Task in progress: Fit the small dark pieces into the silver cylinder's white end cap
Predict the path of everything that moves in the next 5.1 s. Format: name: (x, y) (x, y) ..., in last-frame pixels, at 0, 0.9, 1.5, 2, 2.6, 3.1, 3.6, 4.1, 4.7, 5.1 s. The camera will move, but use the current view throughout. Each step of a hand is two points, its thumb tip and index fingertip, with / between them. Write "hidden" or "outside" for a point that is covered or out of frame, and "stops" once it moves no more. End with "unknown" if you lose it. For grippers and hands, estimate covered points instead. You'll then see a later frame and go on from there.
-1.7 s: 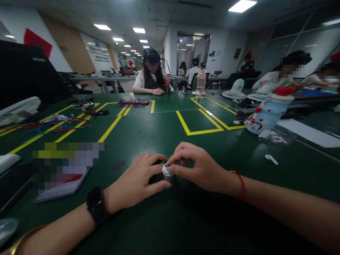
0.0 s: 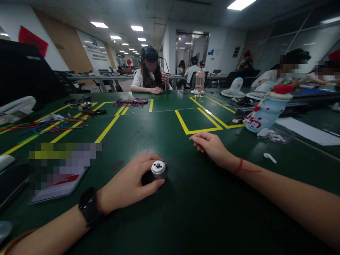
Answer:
silver cylinder with white end cap: (158, 171) (166, 172) (165, 172) (160, 171) (159, 171) (160, 171) (165, 173) (165, 174) (160, 172) (162, 172)
small dark ring piece: (158, 166) (165, 165) (173, 170) (179, 173) (180, 174) (179, 174) (164, 167) (164, 166) (161, 167) (161, 167)
left hand: (162, 180)/(169, 166) (168, 184)/(173, 171) (168, 184)/(173, 170) (162, 182)/(170, 167) (159, 182)/(169, 166) (162, 182)/(171, 167) (167, 185)/(173, 169) (167, 185)/(171, 171) (161, 183)/(169, 168) (163, 183)/(171, 167)
right hand: (192, 138)/(189, 140) (169, 165)/(165, 165) (169, 176)/(164, 173) (184, 178)/(179, 175) (193, 141)/(191, 143) (183, 179)/(179, 175) (167, 171)/(163, 168) (169, 168)/(165, 165) (198, 135)/(193, 135) (189, 143)/(186, 142)

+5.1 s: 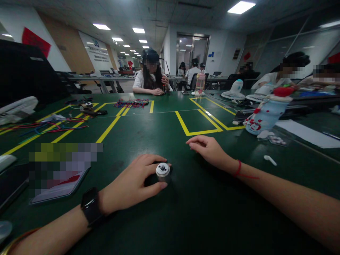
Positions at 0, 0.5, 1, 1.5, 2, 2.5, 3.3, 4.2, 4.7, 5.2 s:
small dark ring piece: (163, 168) (165, 167) (183, 172) (179, 177) (179, 177) (178, 173) (165, 167) (166, 166) (179, 174) (178, 175)
right hand: (190, 145)/(186, 144) (169, 171)/(167, 168) (184, 174)/(183, 172) (181, 174)/(177, 169) (196, 139)/(195, 140) (180, 175)/(179, 172) (187, 145)/(186, 147) (170, 169)/(166, 165) (180, 175)/(179, 173) (182, 178)/(178, 175)

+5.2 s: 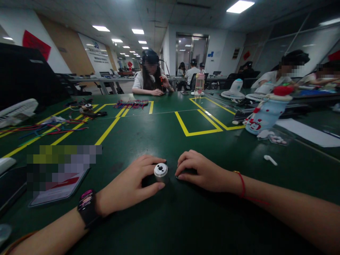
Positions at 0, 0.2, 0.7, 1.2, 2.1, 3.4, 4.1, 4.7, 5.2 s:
small dark ring piece: (177, 176) (178, 178) (178, 178) (164, 169) (163, 168) (178, 176) (178, 177) (177, 177) (164, 171)
right hand: (180, 179)/(177, 177) (185, 159)/(182, 157) (183, 177)/(179, 166) (167, 171)/(164, 169) (187, 147)/(185, 148) (181, 180)/(174, 178) (188, 149)/(187, 152) (180, 182)/(178, 176) (166, 174)/(163, 172)

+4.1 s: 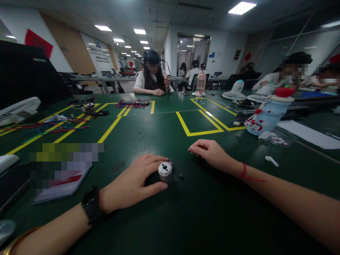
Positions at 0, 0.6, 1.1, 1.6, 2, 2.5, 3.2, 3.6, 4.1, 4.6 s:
small dark ring piece: (181, 176) (180, 176) (168, 169) (168, 167) (168, 167) (168, 167) (169, 167) (180, 169) (182, 178) (182, 178)
right hand: (191, 148)/(190, 151) (183, 181)/(180, 175) (170, 172)/(167, 170) (177, 169)/(167, 161) (193, 141)/(191, 143) (190, 145)/(189, 148) (170, 171)/(168, 169) (182, 172)/(180, 170) (185, 174)/(181, 170) (187, 183)/(182, 175)

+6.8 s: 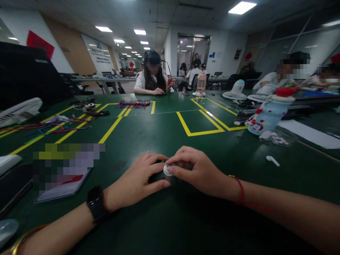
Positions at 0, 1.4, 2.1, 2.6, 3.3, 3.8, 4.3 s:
small dark ring piece: (168, 166) (183, 176) (173, 162) (169, 168) (166, 166) stops
left hand: (169, 184)/(175, 170) (166, 183)/(172, 170) (169, 186)/(174, 172) (170, 186)/(175, 173) (168, 184)/(172, 170) (166, 180)/(171, 164) (168, 181)/(175, 168)
right hand: (169, 172)/(166, 169) (196, 140)/(195, 144) (176, 165)/(174, 164) (172, 168)/(165, 170) (185, 151)/(181, 145) (190, 148)/(189, 149) (179, 165)/(174, 159)

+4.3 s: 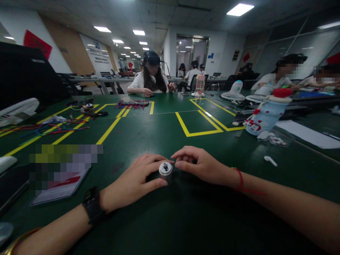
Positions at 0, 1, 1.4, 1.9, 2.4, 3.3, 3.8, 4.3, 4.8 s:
small dark ring piece: (166, 166) (179, 175) (181, 174) (176, 178) (167, 167) (167, 167) (167, 167) (164, 167) (177, 171)
right hand: (177, 165)/(173, 159) (183, 178)/(180, 178) (185, 178)/(180, 176) (180, 180)/(175, 167) (189, 178)/(182, 168) (182, 156)/(177, 151) (186, 147)/(186, 149) (164, 171)/(164, 171) (179, 173)/(178, 173)

